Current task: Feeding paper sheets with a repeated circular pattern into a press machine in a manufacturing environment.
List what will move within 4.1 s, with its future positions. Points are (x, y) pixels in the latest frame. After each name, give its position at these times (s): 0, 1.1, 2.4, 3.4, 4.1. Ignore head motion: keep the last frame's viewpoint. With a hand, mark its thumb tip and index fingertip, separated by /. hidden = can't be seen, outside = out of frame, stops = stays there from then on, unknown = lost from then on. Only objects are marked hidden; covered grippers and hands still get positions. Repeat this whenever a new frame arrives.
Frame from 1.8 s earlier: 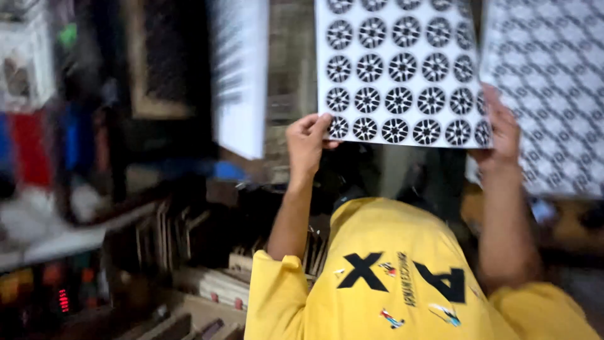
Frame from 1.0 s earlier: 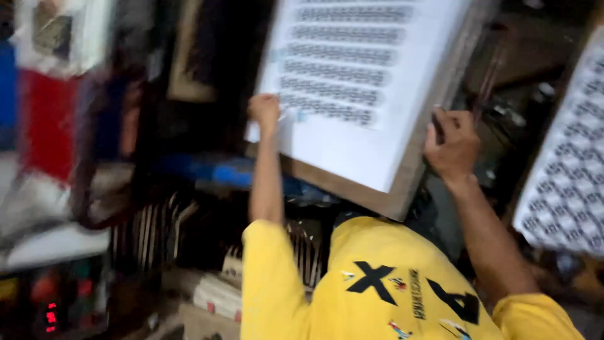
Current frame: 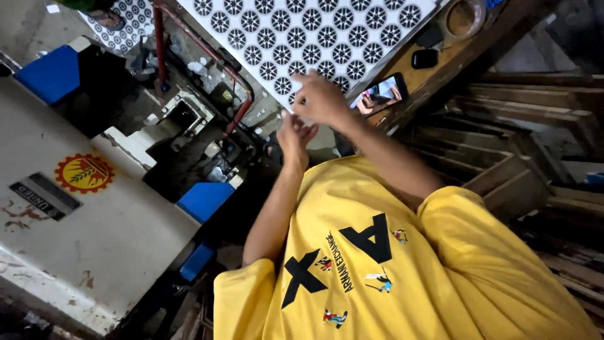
sheet printed with black wheel circles: (307, 33) (123, 146) hidden (109, 199) hidden
sheet printed with black wheel circles: hidden (268, 130) (293, 32) (119, 156) (74, 204)
left hand: (289, 115)/(302, 116) (142, 193)/(146, 194) (286, 119)/(299, 119) (151, 200)/(159, 198) (128, 246)/(126, 240)
right hand: (302, 103)/(304, 102) (167, 136)/(153, 121) (297, 111)/(294, 86) (189, 121)/(172, 107) (206, 145)/(192, 128)

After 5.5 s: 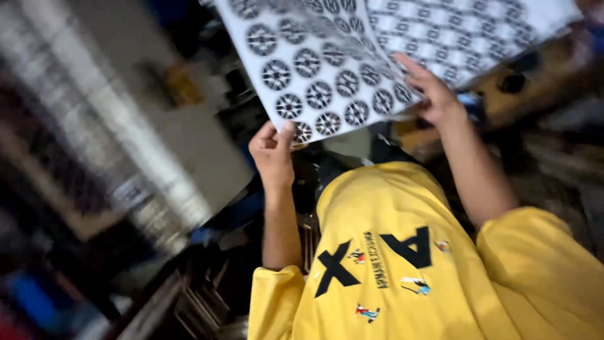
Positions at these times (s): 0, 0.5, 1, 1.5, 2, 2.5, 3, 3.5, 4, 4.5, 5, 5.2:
sheet printed with black wheel circles: (316, 66) (222, 74) (143, 80) hidden hidden hidden hidden hidden hidden hidden hidden hidden
sheet printed with black wheel circles: (453, 33) (453, 33) (453, 33) (453, 33) outside (314, 55) (126, 125) outside stops
sheet printed with black wheel circles: hidden hidden hidden hidden hidden (469, 27) (469, 27) (469, 27) (469, 27) (376, 24) (317, 51) (262, 41)
left hand: (287, 124)/(292, 117) (200, 138)/(204, 140) (167, 163)/(161, 159) (365, 144)/(365, 135) (383, 76)/(389, 75) (267, 119)/(272, 112) (187, 129)/(192, 133) (165, 169)/(160, 166) (351, 137)/(351, 132) (380, 84)/(383, 84) (255, 127)/(261, 122) (199, 144)/(207, 140)
right hand: (411, 77)/(400, 57) (277, 82)/(269, 57) (290, 92)/(276, 76) (386, 99)/(389, 65) (429, 64)/(445, 32) (411, 73)/(392, 52) (263, 77)/(257, 55) (316, 79)/(306, 70) (379, 101)/(382, 63) (435, 65)/(446, 43) (387, 59)/(374, 44) (314, 54)/(303, 37)

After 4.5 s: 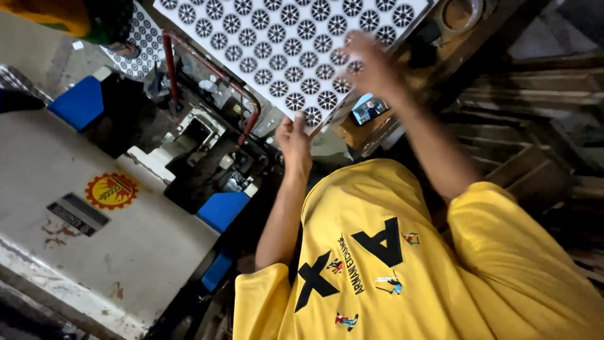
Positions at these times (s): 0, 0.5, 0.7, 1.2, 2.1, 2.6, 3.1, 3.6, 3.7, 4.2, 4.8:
sheet printed with black wheel circles: (288, 42) (245, 94) (198, 105) (187, 127) hidden hidden hidden hidden hidden hidden hidden
sheet printed with black wheel circles: hidden (336, 6) (336, 6) (336, 6) (336, 6) (305, 48) (193, 138) (178, 120) (173, 130) hidden hidden
sheet printed with black wheel circles: hidden hidden hidden hidden hidden hidden (332, 36) (332, 36) (332, 36) (332, 36) (286, 49)
left hand: (296, 115)/(300, 111) (194, 210)/(200, 202) (173, 227)/(180, 220) (178, 222)/(181, 224) (313, 152)/(317, 148) (282, 122)/(283, 114) (186, 242)/(193, 236) (165, 214)/(172, 215) (169, 219)/(173, 223) (231, 224)/(227, 216) (295, 125)/(305, 124)
right hand: (337, 76)/(338, 52) (283, 99)/(269, 87) (220, 123)/(206, 111) (203, 165)/(183, 152) (311, 118)/(295, 94) (386, 42)/(396, 8) (250, 130)/(235, 109) (192, 157)/(180, 145) (187, 170)/(174, 164) (293, 116)/(283, 88) (298, 118)/(294, 93)

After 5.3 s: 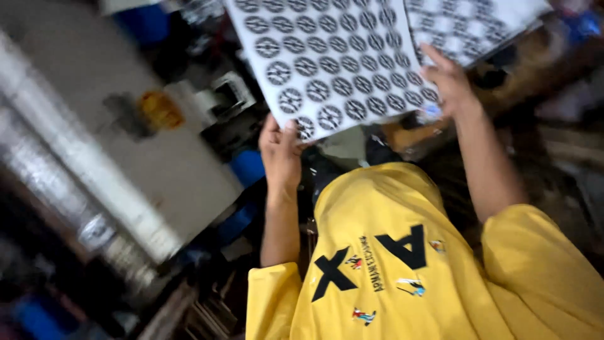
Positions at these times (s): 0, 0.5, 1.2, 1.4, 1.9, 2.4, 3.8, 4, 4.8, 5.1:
sheet printed with black wheel circles: (335, 52) (182, 101) (87, 156) hidden hidden hidden hidden hidden hidden hidden
sheet printed with black wheel circles: (467, 24) (467, 24) (467, 24) (467, 24) (348, 36) (322, 55) hidden hidden hidden hidden
sheet printed with black wheel circles: hidden hidden hidden hidden hidden (436, 34) (436, 34) (436, 34) (374, 35) (366, 56)
left hand: (287, 121)/(288, 108) (187, 162)/(195, 163) (171, 216)/(171, 210) (287, 175)/(289, 168) (344, 112)/(351, 118) (291, 126)/(296, 118) unknown
right hand: (423, 69)/(424, 44) (258, 81)/(248, 64) (305, 104)/(296, 87) (354, 115)/(356, 79) (352, 108)/(357, 70) (416, 76)/(414, 53) (308, 125)/(303, 114) (346, 119)/(344, 101) (364, 102)/(368, 95) (450, 46)/(454, 18)

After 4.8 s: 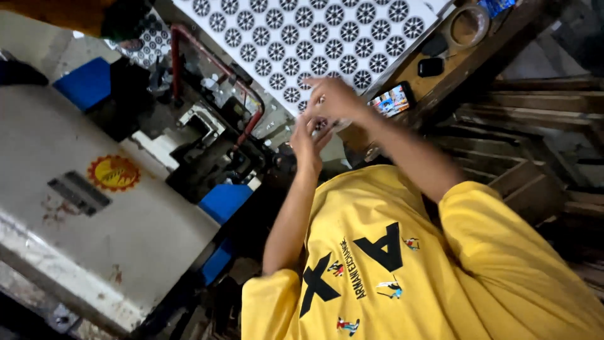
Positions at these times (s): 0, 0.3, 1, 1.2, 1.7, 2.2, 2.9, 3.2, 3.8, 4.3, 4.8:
sheet printed with black wheel circles: (307, 42) (296, 69) (111, 185) (39, 230) (39, 230) (39, 230) (39, 230) hidden hidden hidden hidden
sheet printed with black wheel circles: hidden outside outside outside outside (300, 41) (196, 119) (127, 160) (36, 248) stops
sheet printed with black wheel circles: hidden hidden hidden hidden hidden hidden outside outside outside outside (285, 39)
left hand: (302, 121)/(310, 118) (253, 147)/(258, 139) (164, 203)/(169, 209) (140, 237)/(143, 238) (290, 175)/(291, 171) (303, 142)/(298, 138) (192, 180)/(198, 175) (162, 198)/(167, 200) (82, 327)/(71, 338) (228, 193)/(215, 185) (302, 101)/(305, 98)
right hand: (313, 109)/(316, 101) (378, 39)/(375, 10) (181, 144)/(169, 134) (185, 153)/(168, 147) (304, 124)/(295, 86) (300, 130)/(289, 92) (297, 75)/(283, 57) (188, 137)/(174, 124) (215, 136)/(201, 133) (306, 120)/(297, 83) (330, 72)/(334, 40)

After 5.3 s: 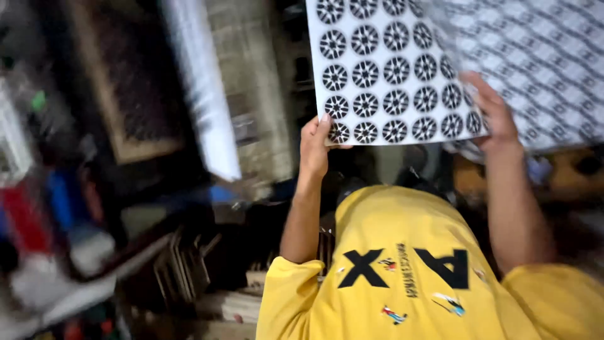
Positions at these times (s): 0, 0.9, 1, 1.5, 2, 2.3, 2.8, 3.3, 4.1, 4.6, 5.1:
sheet printed with black wheel circles: (392, 66) (204, 46) (204, 46) hidden hidden hidden hidden hidden hidden hidden hidden
sheet printed with black wheel circles: (533, 66) (533, 66) (533, 66) (533, 66) (546, 61) (455, 52) (263, 54) (191, 69) stops
sheet printed with black wheel circles: hidden hidden hidden hidden hidden (531, 92) (531, 92) (531, 92) (531, 92) (438, 66) (338, 47)
left hand: (330, 114)/(341, 116) (219, 126)/(217, 123) (234, 138)/(236, 134) (423, 160)/(425, 153) (469, 100)/(467, 91) (387, 107)/(388, 94) (250, 101)/(255, 106) (219, 123)/(212, 124) (419, 145)/(419, 136) (450, 94)/(448, 85) (261, 113)/(269, 118)
right hand: (476, 95)/(468, 74) (366, 90)/(362, 75) (404, 98)/(411, 76) (430, 129)/(447, 96) (568, 106)/outside (507, 106)/(509, 83) (347, 58)/(346, 36) (334, 86)/(323, 78) (429, 121)/(439, 96) (571, 110)/(596, 87) (403, 70)/(398, 49)

